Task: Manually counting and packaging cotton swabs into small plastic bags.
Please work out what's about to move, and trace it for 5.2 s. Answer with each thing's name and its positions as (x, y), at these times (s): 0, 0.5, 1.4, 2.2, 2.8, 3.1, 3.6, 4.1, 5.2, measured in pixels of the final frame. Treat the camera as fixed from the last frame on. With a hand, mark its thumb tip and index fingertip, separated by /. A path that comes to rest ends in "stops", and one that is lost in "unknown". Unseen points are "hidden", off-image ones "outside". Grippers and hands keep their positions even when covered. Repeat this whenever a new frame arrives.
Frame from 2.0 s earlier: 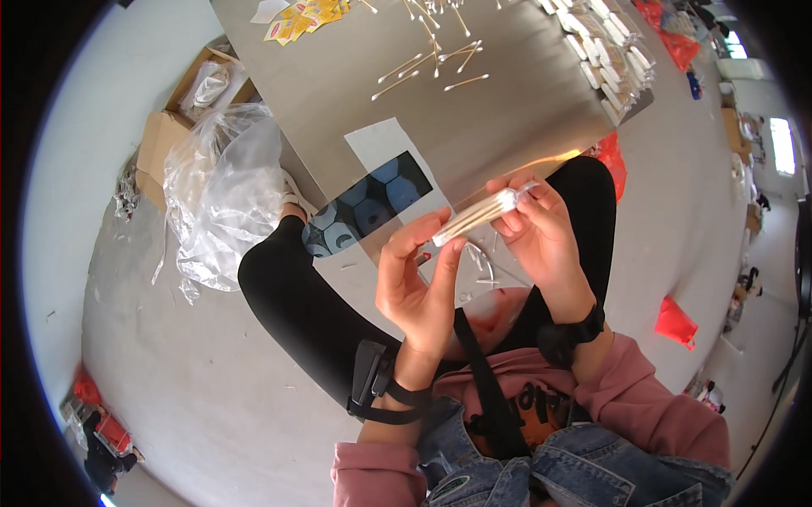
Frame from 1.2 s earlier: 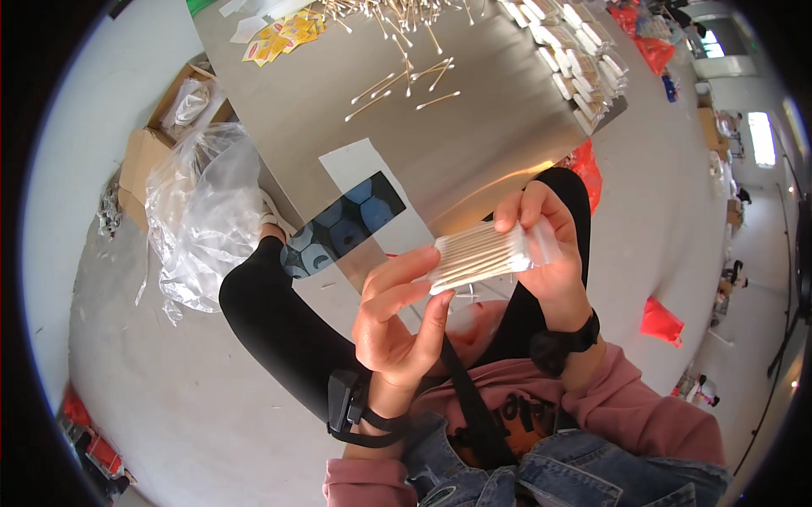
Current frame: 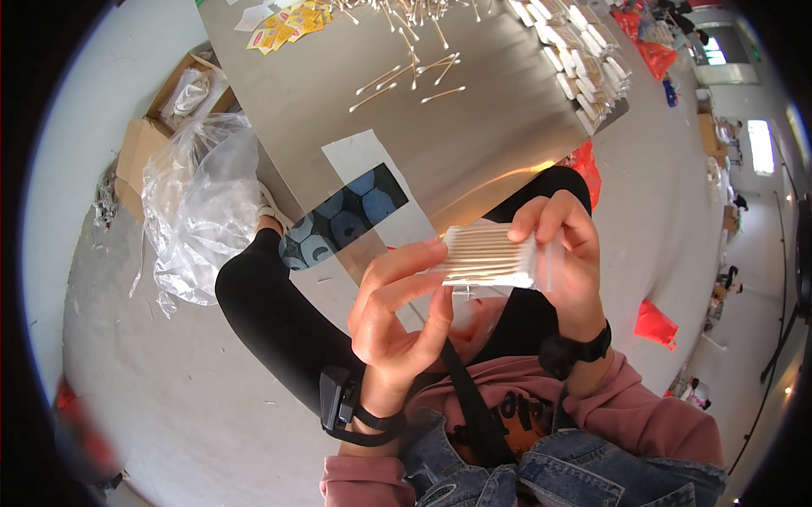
clear zip bag filled with cotton swabs: (495, 257) (495, 269) (485, 263) (466, 265) (460, 265) (458, 268) (461, 278) (467, 291) (463, 299)
left hand: (447, 281)/(431, 273) (457, 289)/(440, 287) (452, 285)/(438, 252) (444, 283)/(432, 235) (437, 281)/(421, 229) (436, 284)/(422, 229) (434, 295)/(424, 227) (444, 308)/(431, 226) (451, 300)/(425, 221)
right hand: (549, 244)/(542, 234) (547, 273)/(553, 268) (505, 248)/(498, 244) (481, 247)/(481, 248) (475, 247)/(477, 249) (473, 249)/(472, 250) (474, 252)/(470, 251) (478, 257)/(473, 258) (479, 255)/(475, 256)

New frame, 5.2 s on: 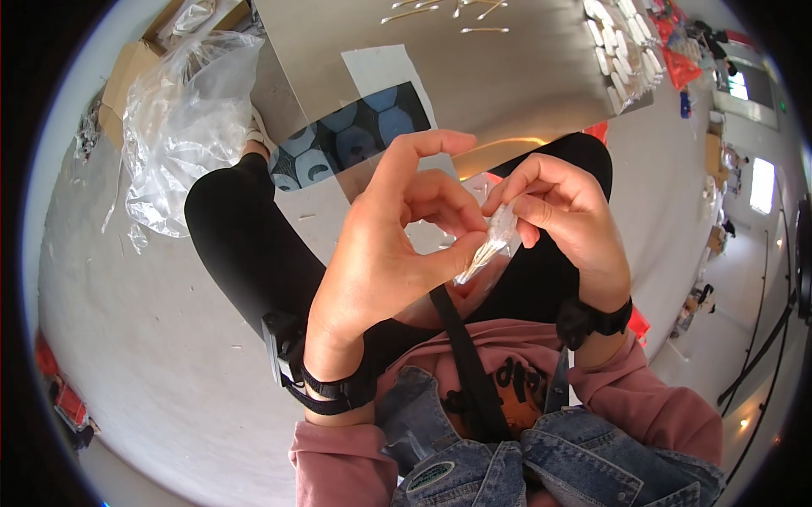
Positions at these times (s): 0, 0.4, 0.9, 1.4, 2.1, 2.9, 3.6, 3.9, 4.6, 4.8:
clear zip bag filled with cotton swabs: (490, 245) (491, 210) (524, 195) (536, 192) (495, 182) (437, 146) (445, 141) (442, 144) (438, 146) (447, 155)
left hand: (476, 243)/(463, 145) (484, 229)/(479, 167) (480, 234)/(477, 172) (481, 233)/(480, 194) (474, 210)/(484, 166) (414, 154)/(418, 142) (438, 165)/(444, 144) (432, 155)/(436, 138) (422, 164)/(425, 146) (429, 165)/(432, 142)
right hand: (513, 198)/(507, 198) (533, 172)/(527, 172) (569, 167)/(560, 152) (590, 170)/(579, 156) (532, 179)/(523, 169) (466, 141)/(452, 140) (467, 153)/(467, 144) (466, 145)/(468, 140) (464, 149)/(460, 139) (477, 153)/(470, 145)

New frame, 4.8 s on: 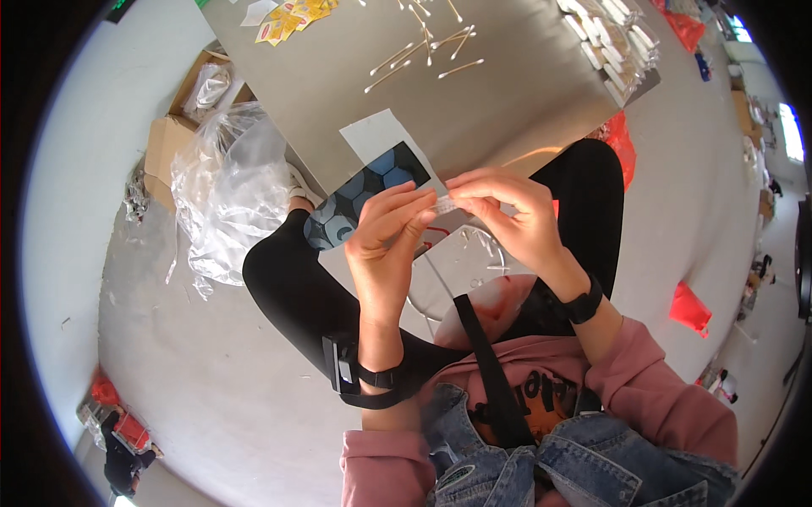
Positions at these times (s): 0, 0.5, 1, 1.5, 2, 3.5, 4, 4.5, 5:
clear zip bag filled with cotton swabs: (443, 203) (477, 220) (482, 257) (481, 275) (487, 288) (481, 171) (481, 163) stops
left hand: (430, 214)/(428, 194) (476, 256)/(443, 210) (467, 280)/(464, 246) (470, 293)/(466, 254) (484, 303)/(476, 262) (450, 229)/(426, 190) (477, 253)/(466, 253) (473, 247)/(462, 245) (442, 184)/(432, 157)
right hand: (469, 195)/(460, 190) (519, 208)/(502, 196) (498, 257)/(496, 170) (495, 298)/(481, 253) (494, 313)/(484, 284) (500, 187)/(490, 162) (469, 124)/(455, 86) (442, 126)/(434, 86) (547, 129)/(543, 116)

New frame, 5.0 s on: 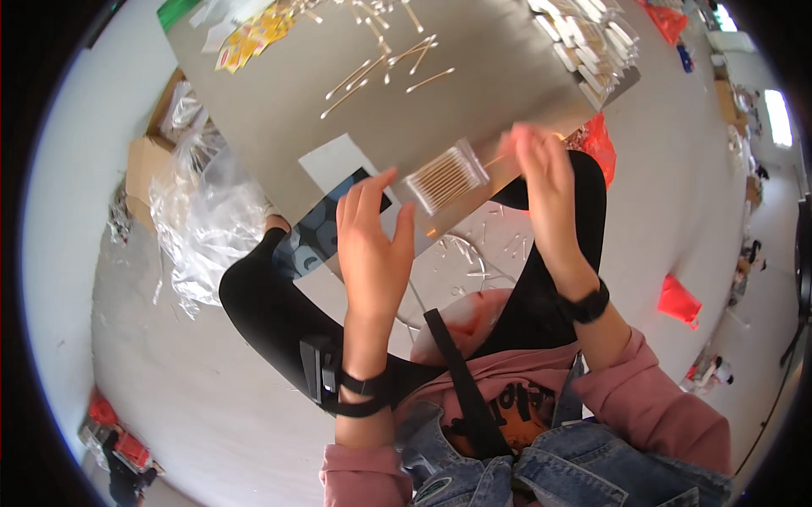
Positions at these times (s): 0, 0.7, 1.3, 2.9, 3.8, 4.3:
clear zip bag filled with cotton swabs: (447, 177) (429, 193) (430, 189) (428, 185) (429, 187) (519, 222)
left hand: (404, 209)/(393, 182) (426, 206)/(416, 185) (431, 208)/(431, 189) (412, 204)/(403, 182) (410, 206)/(408, 193) (528, 224)/(528, 210)
right hand: (512, 146)/(509, 130) (464, 190)/(454, 166) (452, 197)/(450, 191) (460, 175)/(449, 169) (458, 181)/(456, 183) (570, 203)/(569, 197)

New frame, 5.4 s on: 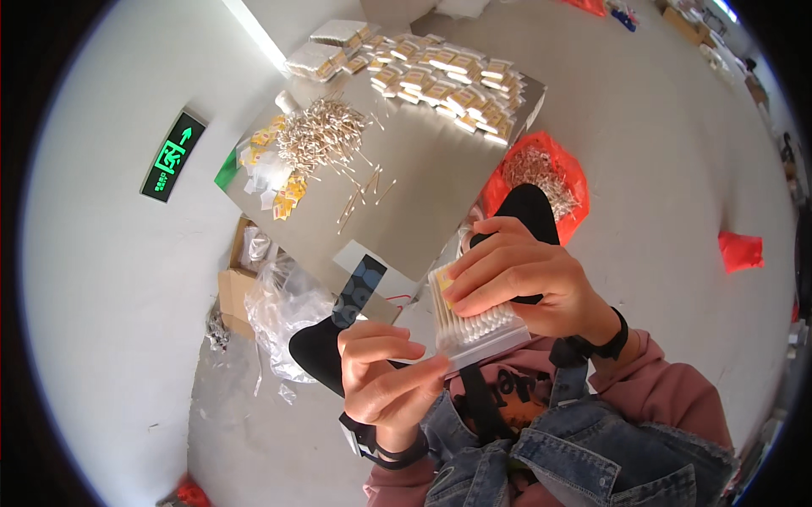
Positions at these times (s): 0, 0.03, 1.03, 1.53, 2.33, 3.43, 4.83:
clear zip bag filled with cotton swabs: (476, 317) (475, 320) (377, 225) (377, 181) (452, 58) hidden hidden
small empty clear plastic bag: hidden hidden hidden hidden hidden (279, 172) (246, 162)
left hand: (459, 363)/(432, 358) (459, 369)/(431, 360) (311, 244)/(313, 239) (275, 234)/(281, 233) (280, 220)/(288, 221) (266, 228)/(274, 226) (306, 212)/(293, 206)
right hand: (491, 301)/(466, 314) (487, 307)/(462, 316) (387, 211)/(372, 213) (388, 169)/(375, 176) (451, 71)/(458, 57) (290, 179)/(285, 178) (256, 153)/(252, 154)

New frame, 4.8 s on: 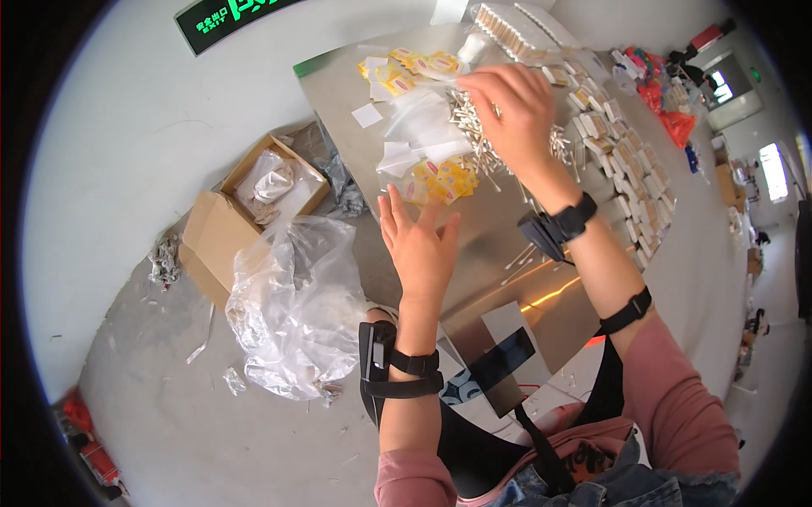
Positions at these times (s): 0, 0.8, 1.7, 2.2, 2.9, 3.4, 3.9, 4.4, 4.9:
small empty clear plastic bag: (443, 89) (539, 415) (564, 440) (561, 449) (558, 462) (547, 476) (425, 417) (421, 397) (413, 396)
left hand: (450, 217)/(432, 194) (523, 429)/(521, 428) (560, 457)/(557, 450) (554, 465)/(551, 459) (563, 470)/(556, 473) (552, 477)/(553, 462) (446, 413)/(419, 418) (431, 393)/(413, 395) (425, 395)/(409, 395)
right hand: (475, 93)/(469, 90) (540, 411)/(536, 399) (576, 462)/(578, 450) (569, 473)/(575, 467) (572, 466)/(575, 461) (555, 492)/(555, 480) (566, 455)/(565, 431) (565, 440)/(563, 415) (568, 438)/(568, 414)

